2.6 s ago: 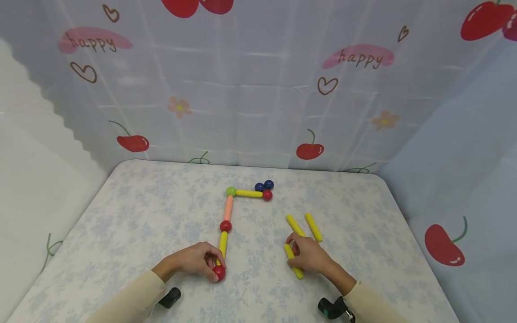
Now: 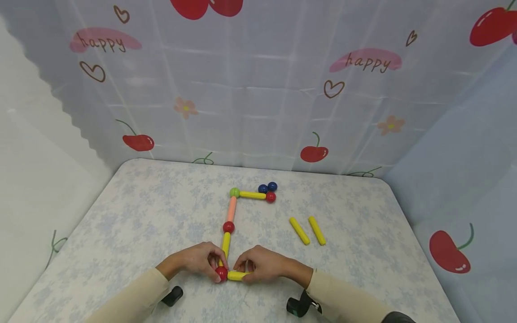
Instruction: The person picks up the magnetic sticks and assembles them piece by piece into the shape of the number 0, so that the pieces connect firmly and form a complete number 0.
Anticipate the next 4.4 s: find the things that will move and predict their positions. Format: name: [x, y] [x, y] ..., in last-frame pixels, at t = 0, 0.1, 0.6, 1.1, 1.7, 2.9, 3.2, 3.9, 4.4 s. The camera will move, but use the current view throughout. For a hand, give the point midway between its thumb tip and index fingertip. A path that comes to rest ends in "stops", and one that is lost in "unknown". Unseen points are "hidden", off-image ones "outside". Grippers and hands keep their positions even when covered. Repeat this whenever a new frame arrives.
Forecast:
blue magnetic ball: [272, 187] [272, 187] [272, 187] [272, 187] [272, 187] [285, 199] [280, 222] [273, 268] [268, 283]
right hand: [240, 276] [241, 275] [251, 248] [269, 207] [274, 183] [285, 199] [278, 222] [270, 272] [265, 288]

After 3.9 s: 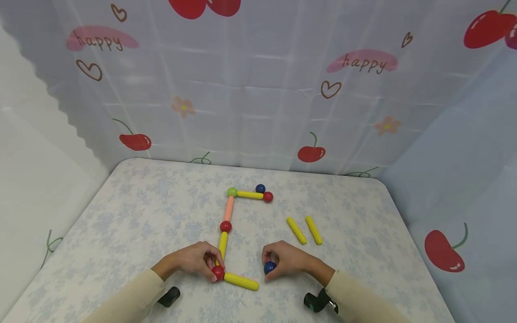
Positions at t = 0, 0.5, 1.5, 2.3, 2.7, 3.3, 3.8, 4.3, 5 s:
blue magnetic ball: [270, 267] [265, 282] stops
yellow magnetic stick: [296, 231] [296, 231] [296, 231] [296, 231] [296, 231] [295, 231] [286, 235] [272, 244] [268, 251]
right hand: [267, 272] [262, 288] [262, 282] [264, 274] [280, 237] [289, 224] [282, 227] [270, 234] [266, 241]

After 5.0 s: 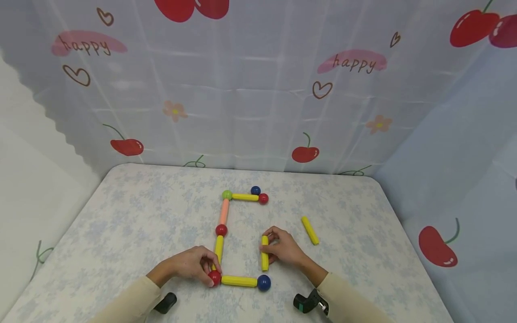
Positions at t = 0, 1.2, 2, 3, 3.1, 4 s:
blue magnetic ball: [255, 190] [255, 190] [255, 190] [262, 201] [262, 208] [266, 230]
right hand: [263, 243] [264, 235] [258, 188] [259, 201] [260, 208] [263, 231]

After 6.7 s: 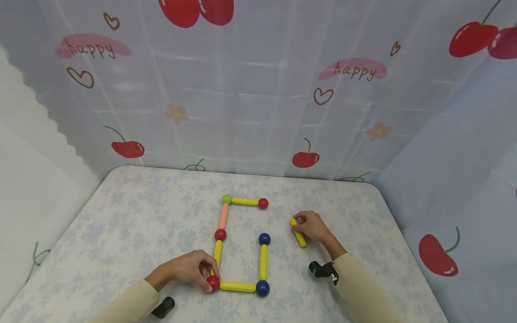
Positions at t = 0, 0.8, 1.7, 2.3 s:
yellow magnetic stick: [298, 233] [268, 221] [264, 219] hidden
right hand: [293, 223] [268, 212] [265, 211] unknown

